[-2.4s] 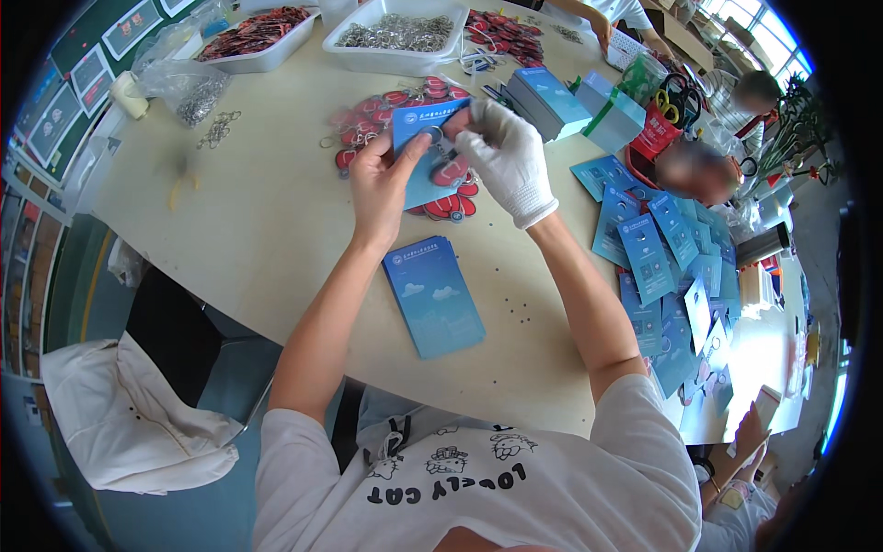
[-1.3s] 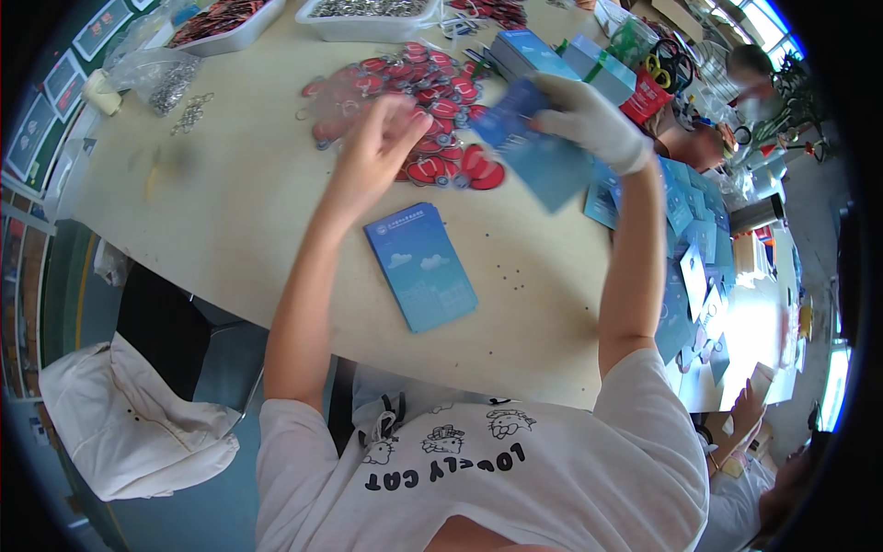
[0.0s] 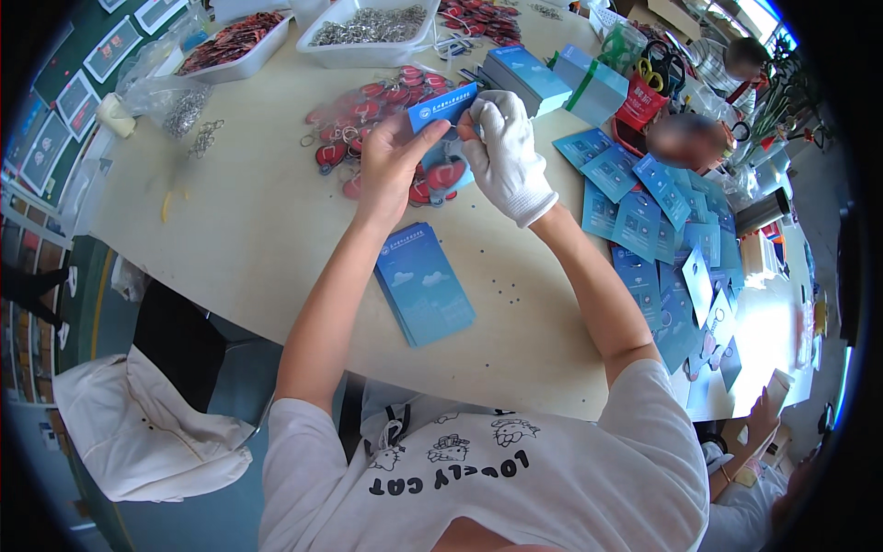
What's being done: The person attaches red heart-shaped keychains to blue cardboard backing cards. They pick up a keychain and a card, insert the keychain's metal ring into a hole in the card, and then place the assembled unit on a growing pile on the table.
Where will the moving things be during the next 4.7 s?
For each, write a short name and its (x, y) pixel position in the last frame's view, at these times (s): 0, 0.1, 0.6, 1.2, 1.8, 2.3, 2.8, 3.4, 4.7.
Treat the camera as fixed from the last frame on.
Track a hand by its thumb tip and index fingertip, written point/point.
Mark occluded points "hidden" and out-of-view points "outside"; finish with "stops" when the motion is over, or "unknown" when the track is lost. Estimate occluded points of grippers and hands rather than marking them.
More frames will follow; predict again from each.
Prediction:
blue backing card: (444, 138) (446, 141) (444, 145) (616, 169) hidden hidden hidden hidden hidden
red heart keychain: (444, 175) (459, 176) (437, 178) (589, 191) (557, 200) stops
blue backing card: (425, 284) (425, 284) (425, 284) (426, 284) (417, 278) (399, 136) (425, 131) (430, 153) hidden
red heart keychain: hidden hidden hidden (506, 146) (493, 144) (468, 131) (432, 168) (430, 182) hidden
blue backing card: hidden hidden hidden hidden hidden (421, 287) (421, 287) (421, 287) (351, 163)
left hand: (443, 122)/(442, 110) (446, 130)/(446, 113) (442, 132)/(429, 103) (394, 264)/(371, 236) (373, 232)/(366, 230) (374, 102)/(369, 97) (422, 128)/(414, 110) (423, 134)/(409, 102) (326, 127)/(336, 116)
right hand: (471, 138)/(475, 123) (472, 137)/(478, 122) (458, 134)/(483, 98) (607, 150)/(606, 120) (488, 139)/(493, 134) (462, 146)/(469, 129) (444, 131)/(462, 110) (441, 129)/(459, 88) (504, 142)/(500, 132)

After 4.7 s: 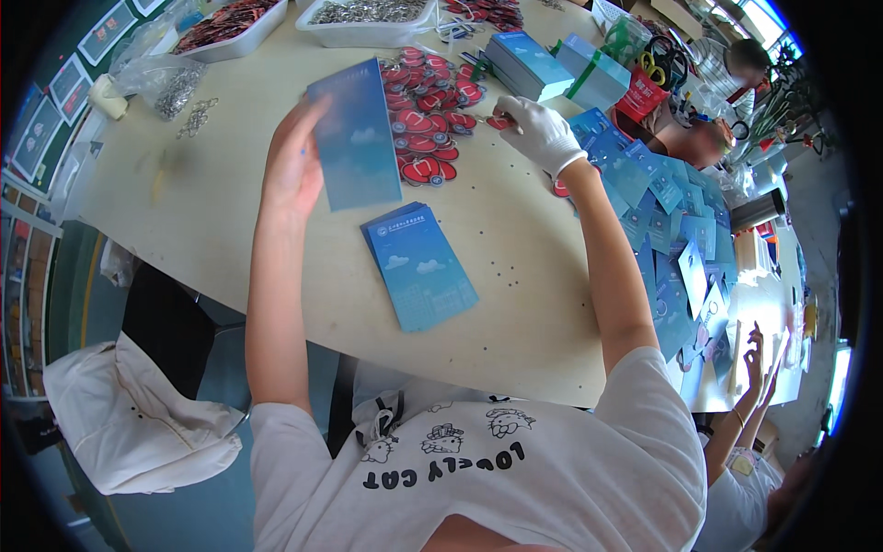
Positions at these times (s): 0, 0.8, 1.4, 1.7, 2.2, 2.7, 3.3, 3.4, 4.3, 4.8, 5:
blue backing card: (355, 135) (390, 123) (388, 118) (394, 114) (398, 111) (408, 129) hidden hidden hidden hidden hidden
red heart keychain: (501, 123) (497, 144) (463, 93) (433, 130) (407, 138) (416, 163) (555, 127) stops
blue backing card: (421, 268) (421, 268) (421, 268) (421, 268) (421, 268) (421, 268) (417, 259) (400, 237) (416, 133) stops
red heart keychain: hidden hidden hidden hidden hidden hidden hidden (427, 116) (444, 139) (417, 168) (409, 166)
left hand: (328, 101)/(338, 90) (367, 98)/(372, 92) (366, 94)/(374, 95) (384, 94)/(389, 95) (393, 99)/(389, 82) (402, 111)/(394, 95) (392, 238)/(369, 221) (373, 215)/(363, 212) (399, 118)/(403, 109) (414, 120)/(411, 104) (407, 118)/(405, 103)
right hand: (506, 125)/(502, 115) (487, 121)/(496, 119) (468, 101)/(459, 94) (429, 105)/(423, 101) (422, 92)/(437, 81) (425, 106)/(433, 80) (450, 107)/(461, 107) (415, 110)/(432, 106) (446, 153)/(438, 115) (433, 108)/(438, 95) (431, 107)/(437, 91)

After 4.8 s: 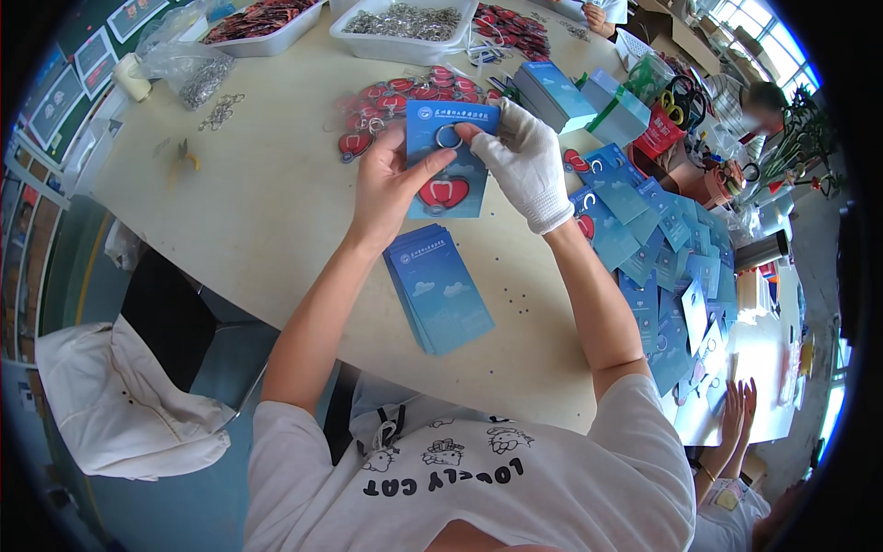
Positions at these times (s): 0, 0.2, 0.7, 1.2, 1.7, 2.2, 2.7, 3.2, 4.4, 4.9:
blue backing card: (448, 159) (449, 164) (445, 168) (606, 183) hidden hidden hidden hidden hidden hidden
red heart keychain: (443, 192) (437, 188) (437, 195) (573, 188) hidden hidden hidden hidden hidden (572, 184)
blue backing card: (440, 288) (440, 288) (440, 288) (440, 290) (441, 279) (402, 214) (429, 247) (407, 210) (443, 132) (448, 126)
red heart keychain: hidden hidden hidden hidden (474, 144) (517, 209) (518, 211) (516, 215) (442, 162) (445, 165)
blue backing card: hidden hidden hidden hidden (443, 300) (417, 249) (349, 225) stops
left hand: (445, 144)/(444, 127) (439, 142)/(438, 126) (435, 142)/(430, 115) (419, 271)/(397, 234) (421, 278)/(394, 237) (378, 195)/(378, 191) (403, 218)/(399, 204) (380, 173)/(385, 167) (433, 121)/(429, 117) (439, 126)/(436, 101)
right hand: (465, 134)/(469, 121) (463, 132)/(469, 117) (457, 145)/(466, 118) (598, 152)/(604, 127) (480, 148)/(475, 132) (517, 176)/(524, 173) (521, 193)/(526, 187) (511, 189)/(513, 179) (474, 121)/(471, 116) (462, 125)/(470, 123)

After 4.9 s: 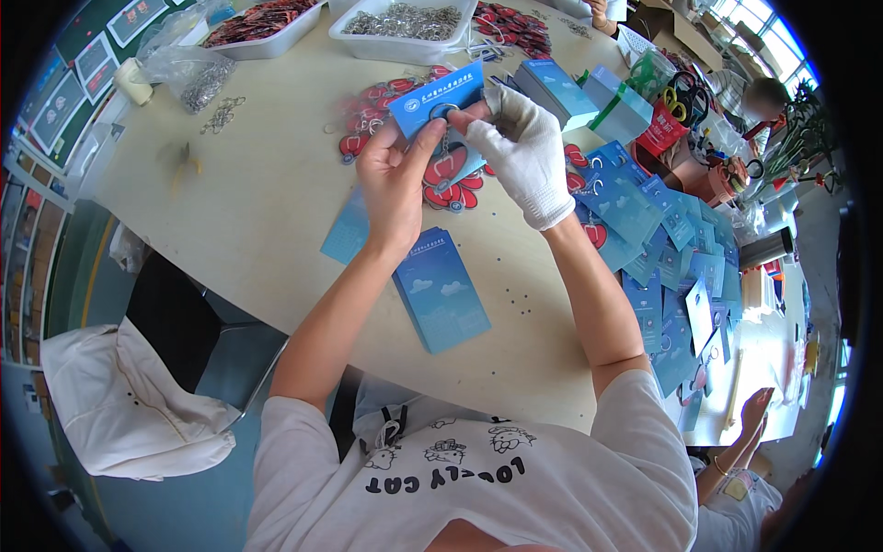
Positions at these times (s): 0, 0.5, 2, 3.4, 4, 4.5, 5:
blue backing card: (444, 127) (445, 134) (447, 157) hidden hidden hidden hidden
red heart keychain: (444, 166) (445, 169) (447, 193) hidden hidden hidden hidden
blue backing card: (349, 229) (349, 229) (349, 229) (407, 118) (431, 132) (427, 130) (499, 153)
red heart keychain: hidden hidden hidden (429, 158) (437, 161) (429, 169) (476, 178)
left hand: (438, 127)/(434, 101) (431, 123)/(430, 104) (443, 129)/(438, 109) (392, 103)/(398, 96) (420, 117)/(421, 102) (414, 121)/(417, 101) (439, 159)/(432, 130)
right hand: (460, 126)/(468, 123) (461, 113)/(463, 93) (466, 133)/(461, 111) (455, 118)/(451, 115) (449, 107)/(457, 94) (449, 108)/(443, 98) (520, 131)/(510, 120)

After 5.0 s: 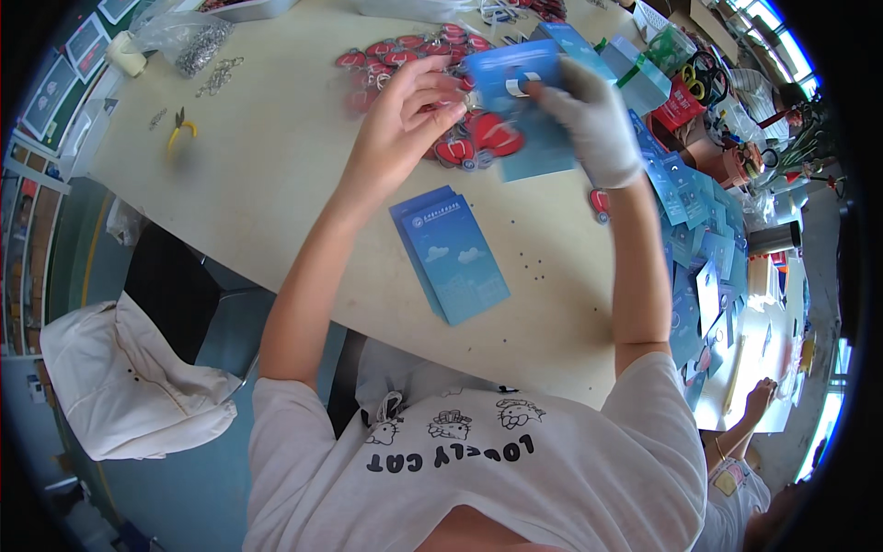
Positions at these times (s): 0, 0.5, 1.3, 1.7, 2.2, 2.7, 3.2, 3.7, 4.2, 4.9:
blue backing card: (454, 259) (463, 262) (396, 113) (464, 59) (475, 80) (470, 60) (463, 67) (461, 67) (604, 127) hidden
red heart keychain: hidden hidden (478, 119) (465, 106) (464, 104) (457, 103) (465, 109) (464, 110) (547, 121) hidden
left hand: (460, 113)/(452, 83) (428, 237)/(408, 209) (365, 56)/(364, 52) (414, 41)/(405, 33) (454, 60)/(451, 41) (450, 62)/(444, 35) (459, 59)/(453, 39) (449, 56)/(449, 39) (441, 152)/(427, 126) (414, 213)/(399, 207)
right hand: (545, 90)/(534, 78) (584, 116)/(585, 106) (496, 103)/(487, 96) (479, 58)/(476, 53) (473, 62)/(476, 52) (490, 60)/(495, 41) (483, 47)/(488, 47) (491, 56)/(503, 34) (609, 105)/(598, 57) (507, 169)/(514, 149)

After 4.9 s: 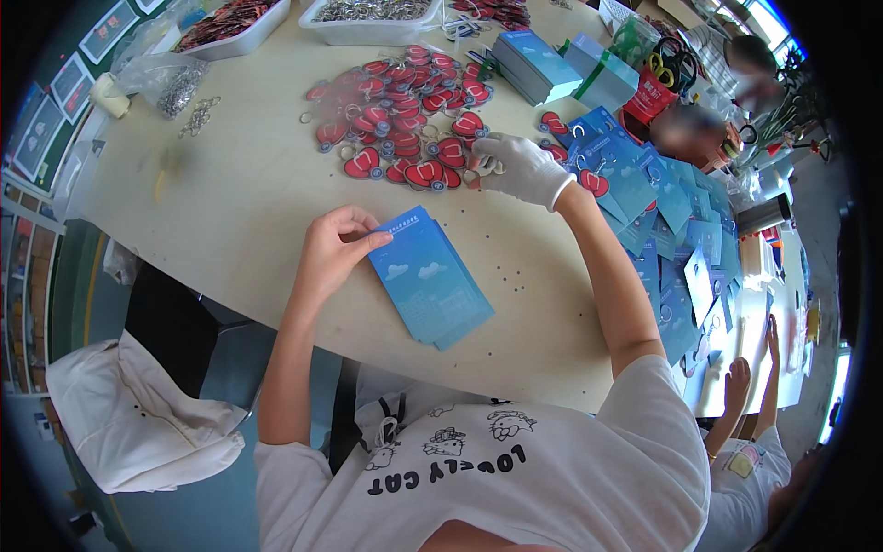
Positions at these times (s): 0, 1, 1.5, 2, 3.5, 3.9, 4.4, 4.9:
blue backing card: (421, 273) (427, 114) (429, 99) (430, 111) (436, 115) (439, 112) (438, 108) (438, 125)
red heart keychain: (454, 152) (453, 142) (437, 141) (439, 144) (444, 150) (450, 154) (444, 146) (433, 168)
left hand: (389, 238)/(374, 233) (379, 83)/(375, 70) (396, 102)/(396, 84) (419, 101)/(420, 88) (425, 104)/(426, 87) (429, 99)/(427, 80) stops
right hand: (477, 183)/(482, 162) (445, 102)/(429, 95) (442, 101)/(441, 84) (463, 98)/(457, 84) (474, 92)/(462, 85) (475, 95)/(463, 90) (471, 95)/(472, 82) (463, 100)/(471, 59)

